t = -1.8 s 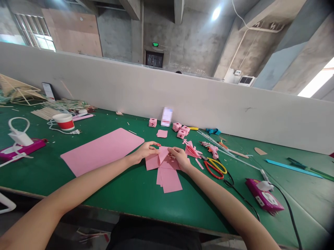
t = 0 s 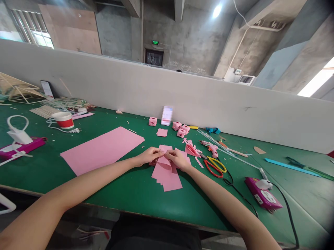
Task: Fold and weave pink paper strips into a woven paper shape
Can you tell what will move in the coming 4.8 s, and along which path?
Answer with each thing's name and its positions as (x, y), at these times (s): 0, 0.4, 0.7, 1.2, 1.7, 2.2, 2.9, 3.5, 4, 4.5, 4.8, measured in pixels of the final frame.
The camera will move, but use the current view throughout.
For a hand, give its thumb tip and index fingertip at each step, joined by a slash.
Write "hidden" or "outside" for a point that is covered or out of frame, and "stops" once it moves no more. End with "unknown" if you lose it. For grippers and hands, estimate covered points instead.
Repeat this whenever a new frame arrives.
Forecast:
pink paper square being folded: (163, 165) (164, 166) (164, 165) (164, 166) (164, 164) (164, 162) (163, 161) (162, 161) (161, 159) stops
left hand: (166, 152)/(162, 158) (166, 151)/(159, 159) (166, 151)/(160, 158) (165, 151)/(159, 157) (164, 150)/(160, 156) (163, 148)/(162, 154) (162, 148)/(161, 153) (162, 147)/(159, 152) (162, 147)/(159, 151) (164, 150)/(163, 152) (164, 149)/(162, 152)

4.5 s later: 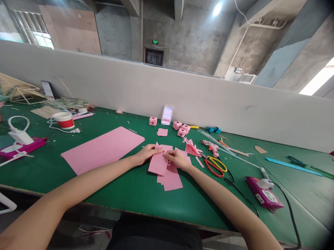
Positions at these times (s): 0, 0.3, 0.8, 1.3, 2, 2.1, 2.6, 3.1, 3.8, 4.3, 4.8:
left hand: (164, 149)/(163, 151) (165, 149)/(162, 151) (164, 148)/(161, 151) (165, 152)/(161, 153) (164, 152)/(160, 155) (164, 153)/(161, 156) (165, 152)/(158, 157) (161, 145)/(157, 150) (160, 142)/(156, 147) (166, 152)/(162, 155) (166, 153)/(160, 156)

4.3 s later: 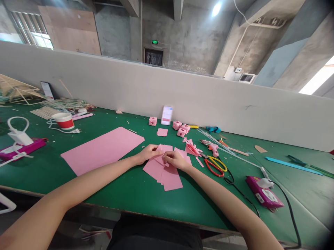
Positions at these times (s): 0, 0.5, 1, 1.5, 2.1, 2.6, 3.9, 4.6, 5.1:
pink paper square being folded: (156, 165) (160, 166) (159, 159) (156, 158) (156, 158) (158, 158) (161, 160) (159, 156) (159, 156)
left hand: (166, 152)/(162, 155) (166, 153)/(160, 156) (162, 146)/(156, 148) (160, 144)/(157, 147) (163, 151)/(160, 152) (162, 148)/(158, 151) (157, 144)/(155, 146) (156, 137)/(160, 140) (158, 140)/(162, 143)
right hand: (163, 157)/(165, 163) (165, 157)/(167, 161) (166, 155)/(169, 159) (164, 153)/(166, 160) (164, 155)/(166, 160) (165, 156)/(167, 160) (167, 157)/(172, 161) (167, 155)/(168, 159) (166, 154)/(168, 158)

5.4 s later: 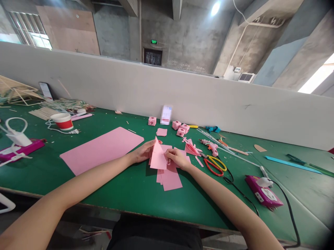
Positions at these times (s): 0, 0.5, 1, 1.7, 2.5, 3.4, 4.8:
pink paper square being folded: (159, 156) (160, 160) (163, 161) (166, 163) (167, 167) stops
left hand: (157, 140)/(161, 143) (160, 144)/(163, 145) (161, 148)/(162, 146) (163, 153)/(164, 149) (165, 153)/(162, 157) (166, 152)/(161, 158) (164, 151)/(158, 156)

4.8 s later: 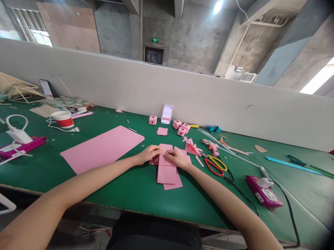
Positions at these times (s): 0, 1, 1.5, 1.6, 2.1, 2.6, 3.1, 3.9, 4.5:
pink paper square being folded: (167, 167) (166, 166) (166, 164) (166, 164) (165, 163) (165, 163) (163, 164) (163, 159) (162, 160)

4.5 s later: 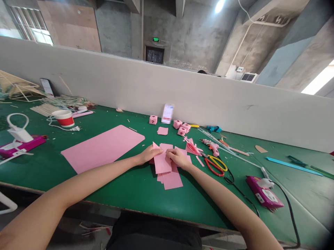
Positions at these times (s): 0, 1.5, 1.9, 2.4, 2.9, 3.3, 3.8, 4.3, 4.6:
pink paper square being folded: (162, 160) (161, 150) (162, 147) (162, 150) (162, 151) stops
left hand: (165, 150)/(161, 155) (165, 150)/(165, 147) (162, 143)/(162, 148) (162, 144)/(164, 149) (161, 143)/(162, 147) (162, 145)/(163, 142) (162, 144)/(161, 141) (161, 143)/(161, 143) (161, 143)/(161, 144)
right hand: (167, 153)/(171, 159) (168, 146)/(169, 153) (169, 147)/(168, 141) (167, 149)/(166, 144) (167, 147)/(165, 148) (168, 147)/(167, 150) stops

